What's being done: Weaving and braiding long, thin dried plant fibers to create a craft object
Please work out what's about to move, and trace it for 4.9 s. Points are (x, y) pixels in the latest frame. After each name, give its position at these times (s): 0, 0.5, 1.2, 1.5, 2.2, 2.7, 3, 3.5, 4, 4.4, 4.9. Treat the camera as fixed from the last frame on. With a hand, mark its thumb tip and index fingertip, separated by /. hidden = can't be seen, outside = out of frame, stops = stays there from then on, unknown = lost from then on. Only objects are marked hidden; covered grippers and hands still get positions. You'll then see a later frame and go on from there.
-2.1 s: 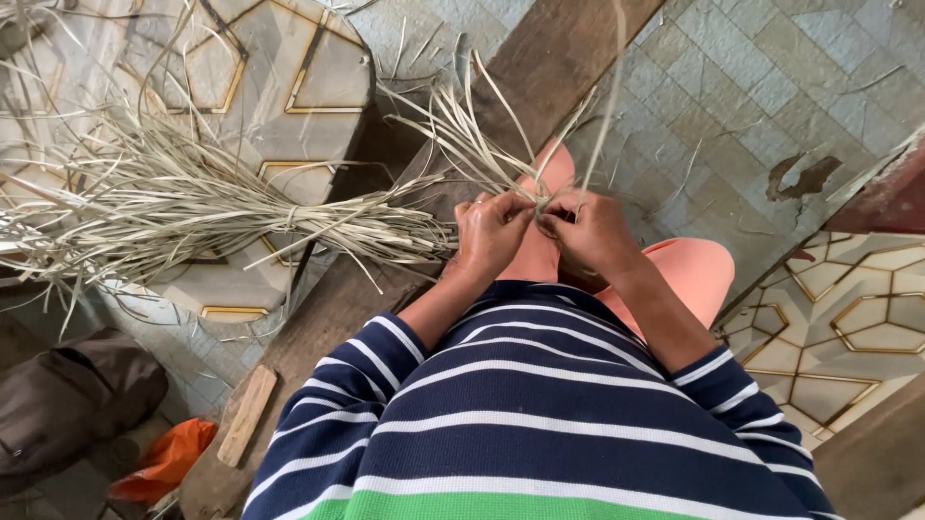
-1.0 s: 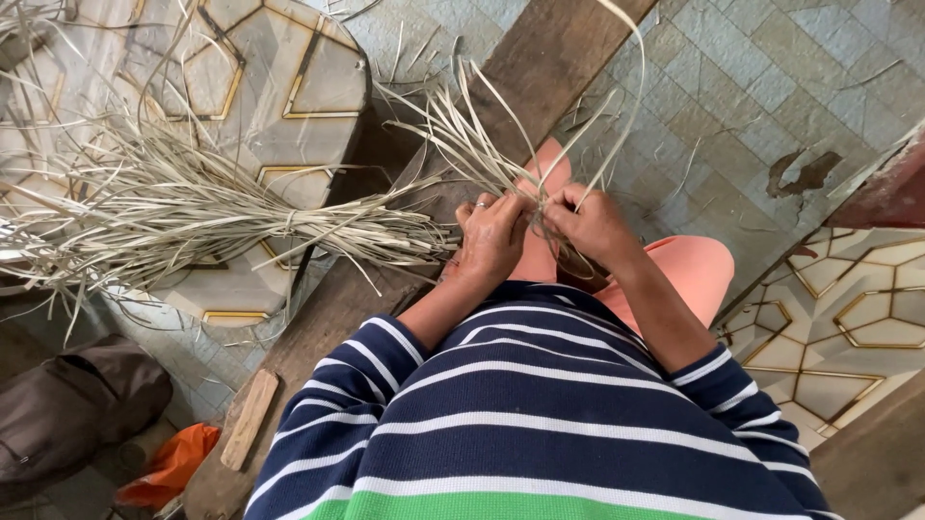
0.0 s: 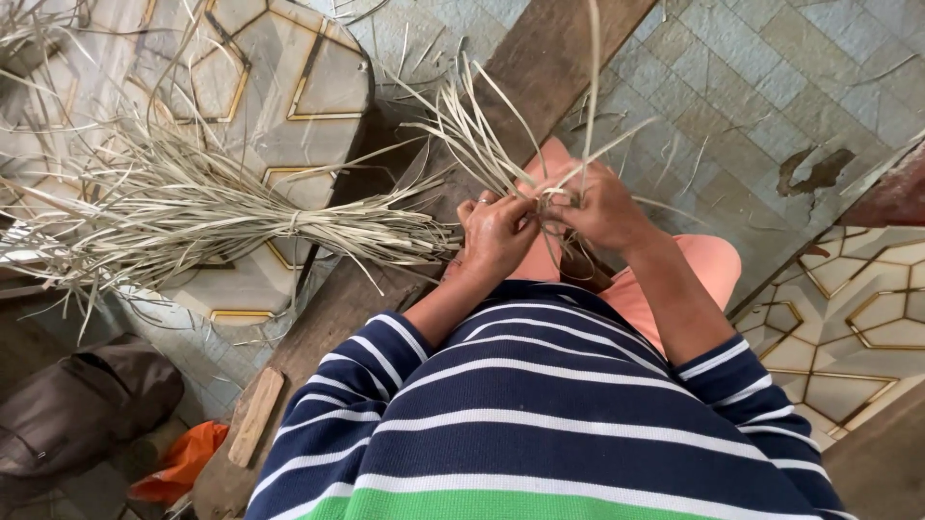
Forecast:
right hand: (543, 212)/(558, 205) (547, 218)/(556, 214) (557, 219)/(560, 216) (564, 226)/(566, 236) (548, 195)/(555, 204) (547, 216)/(557, 210) (554, 222)/(551, 208) (545, 205)/(560, 209) (551, 237)/(582, 248) (560, 216)/(569, 209) (550, 210)/(556, 212)

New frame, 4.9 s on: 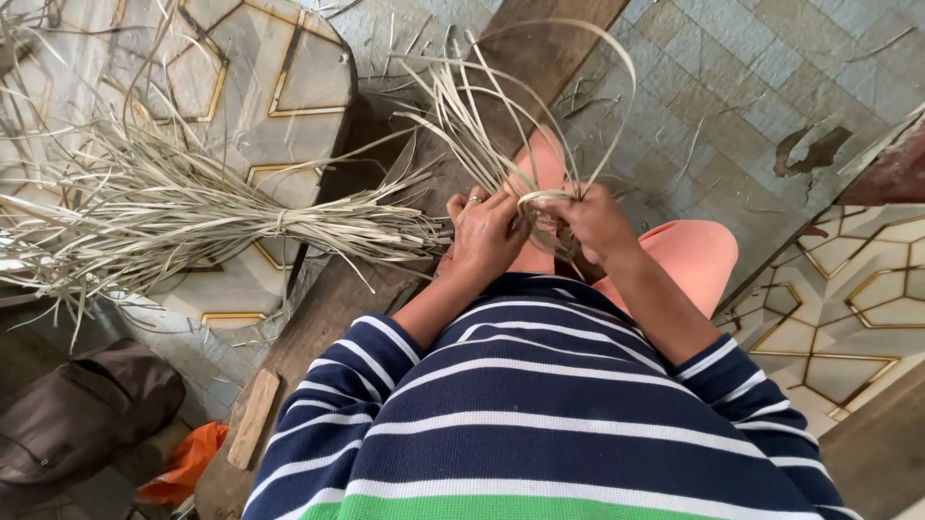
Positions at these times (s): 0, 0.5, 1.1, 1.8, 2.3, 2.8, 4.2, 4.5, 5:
partly braided bunch of dried fibers: (526, 195) (532, 195) (532, 200) (513, 172) (518, 162) (540, 180) (529, 203) (531, 208) (538, 199)
left hand: (533, 221)/(517, 223) (536, 209)/(520, 222) (532, 219)/(530, 216) (511, 176)/(509, 177) (528, 181)/(522, 178) (537, 182)/(531, 175) (432, 46)/(440, 65) outside/(307, 8) (514, 189)/(541, 160)
right hand: (541, 202)/(548, 204) (552, 218)/(566, 209) (662, 232)/(649, 231) (620, 258)/(626, 256) (539, 171)/(548, 157) (533, 225)/(534, 172) (548, 226)/(555, 252) (554, 231)/(561, 256) (558, 234)/(582, 230)

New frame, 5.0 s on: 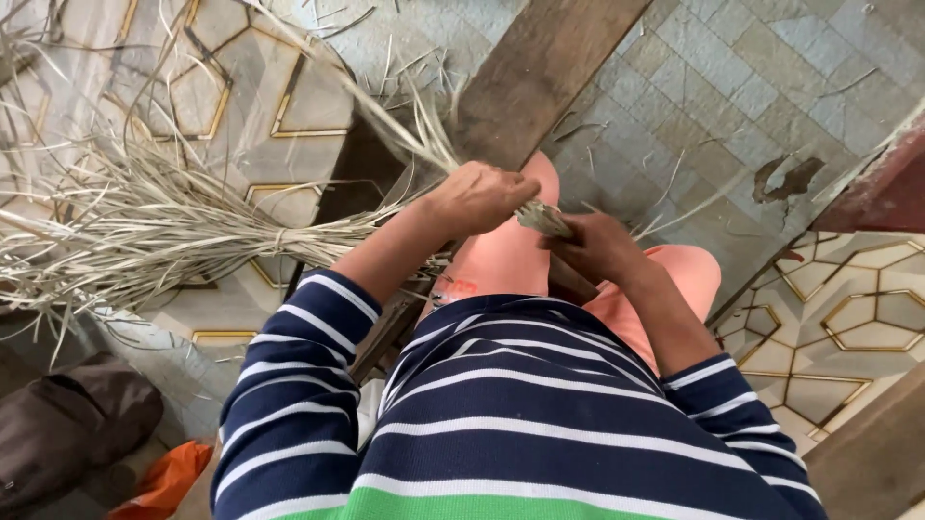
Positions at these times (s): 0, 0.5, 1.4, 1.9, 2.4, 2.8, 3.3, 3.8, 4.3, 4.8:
partly braided bunch of dried fibers: (532, 214) (527, 209) (528, 219) (531, 219) (524, 217) (498, 207) stops
left hand: (508, 203)/(535, 177) (503, 183)/(540, 188) (511, 200)/(531, 204) (513, 191)/(543, 200) (505, 193)/(529, 199) (480, 198)/(502, 190) (474, 197)/(501, 189) (474, 199)/(496, 193) stops
right hand: (550, 248)/(574, 244) (560, 208)/(554, 195) (660, 185)/(653, 185) (637, 197)/(623, 189) (572, 208)/(569, 204) (769, 205)/(771, 204) (566, 225)/(562, 216) (524, 217)/(526, 214) (752, 210)/(748, 208) (545, 244)/(539, 232)

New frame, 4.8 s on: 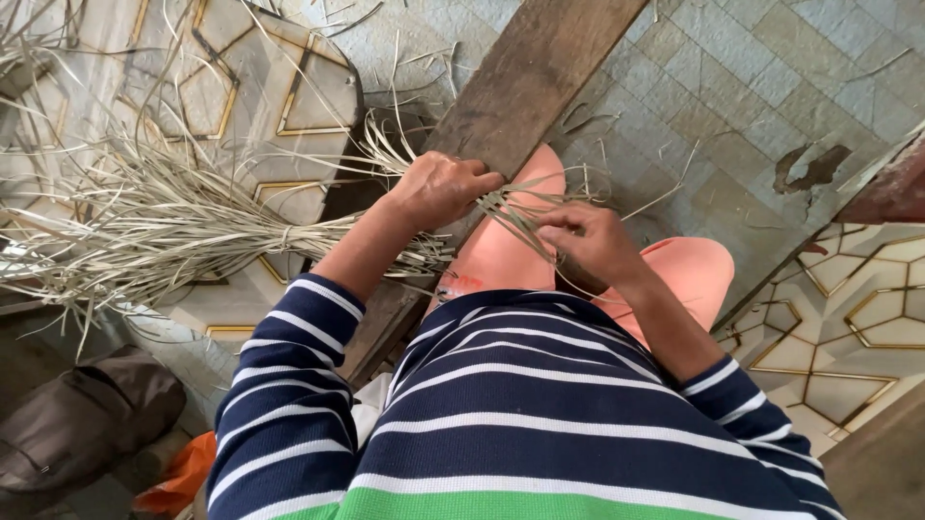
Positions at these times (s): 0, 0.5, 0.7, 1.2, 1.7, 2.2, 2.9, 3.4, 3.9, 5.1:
partly braided bunch of dried fibers: (493, 201) (487, 202) (481, 199) (484, 209) (477, 193) (473, 186) (480, 187) (473, 182) (463, 174) (478, 206)
left hand: (473, 193)/(491, 184) (464, 190)/(481, 187) (459, 183)/(477, 175) (483, 173)/(490, 177) (454, 154)/(466, 157) (451, 143)/(462, 147) (458, 150)/(469, 152) (448, 142)/(455, 144) (439, 131)/(451, 137) (486, 176)/(483, 176)
right hand: (546, 237)/(540, 225) (647, 215)/(645, 211) (730, 218)/(726, 218) (549, 207)/(542, 189) (595, 196)/(590, 191) (686, 189)/(679, 176) (573, 199)/(576, 209) (757, 238)/(760, 235) (546, 237)/(544, 225) (676, 185)/(676, 176)

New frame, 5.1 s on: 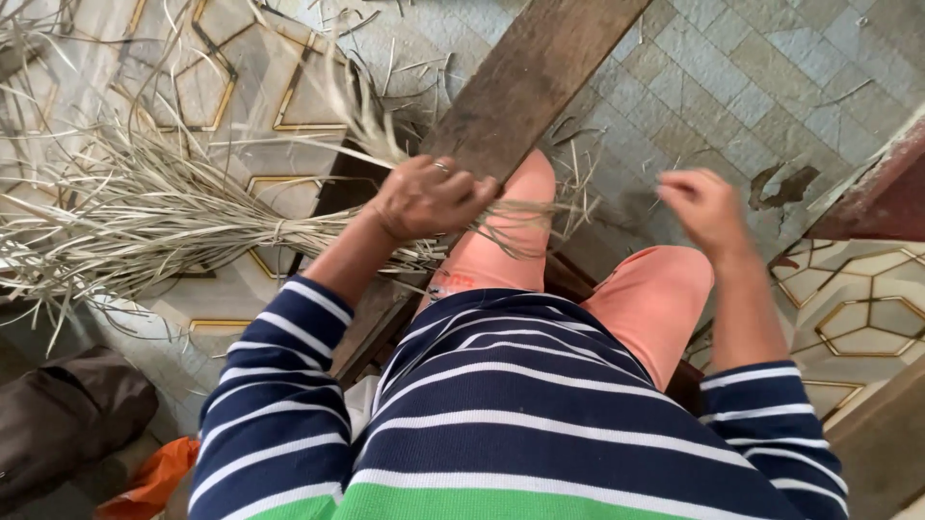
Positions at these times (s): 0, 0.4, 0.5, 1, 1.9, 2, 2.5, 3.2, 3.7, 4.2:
partly braided bunch of dried fibers: (484, 209) (524, 219) (530, 203) (534, 218) (528, 213) (525, 205) (515, 205) stops
left hand: (493, 181)/(490, 180) (512, 173)/(522, 170) (463, 104)/(476, 99) (360, 62)/outside (501, 184)/(499, 191) (502, 180)/(499, 190) (355, 15)/outside (476, 115)/(493, 112) (491, 164)/(486, 167) (504, 150)/(504, 155)
right hand: (669, 200)/(669, 192) (531, 257)/(531, 263) (547, 247)/(550, 260) (544, 257)/(541, 265) (549, 218)/(553, 204) (529, 211)/(532, 209) (524, 220)/(527, 219) (529, 218)/(529, 202) (533, 197)/(529, 193) (531, 194)/(534, 204)

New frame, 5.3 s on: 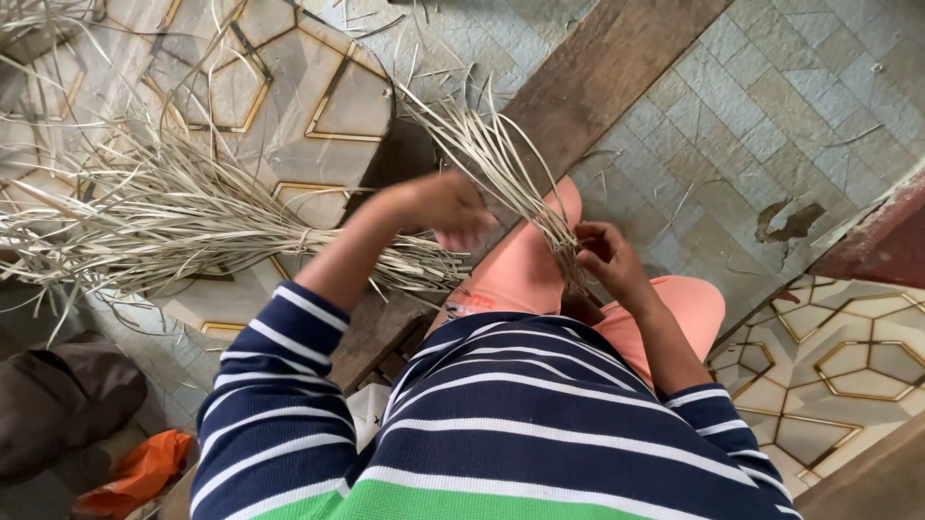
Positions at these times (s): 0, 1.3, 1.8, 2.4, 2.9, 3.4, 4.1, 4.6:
partly braided bunch of dried fibers: (555, 231) (551, 222) (553, 212) (541, 208) stops
single long dried fiber strand: hidden hidden hidden (412, 279) (429, 272) (719, 186) (642, 125) (643, 239)
left hand: (482, 216)/(477, 230) (470, 110)/(448, 73) (358, 195)/(359, 187) (315, 239)/(318, 201) (321, 242)/(327, 200) (322, 232)/(342, 189) (570, 285)/(571, 287) (521, 255)/(508, 266)
right hand: (573, 256)/(580, 226) (573, 266)/(582, 287) (567, 266)/(592, 212) (452, 308)/(442, 299) (498, 306)/(492, 306) (861, 259)/(858, 227) (579, 283)/(589, 282) (745, 236)/(744, 230)

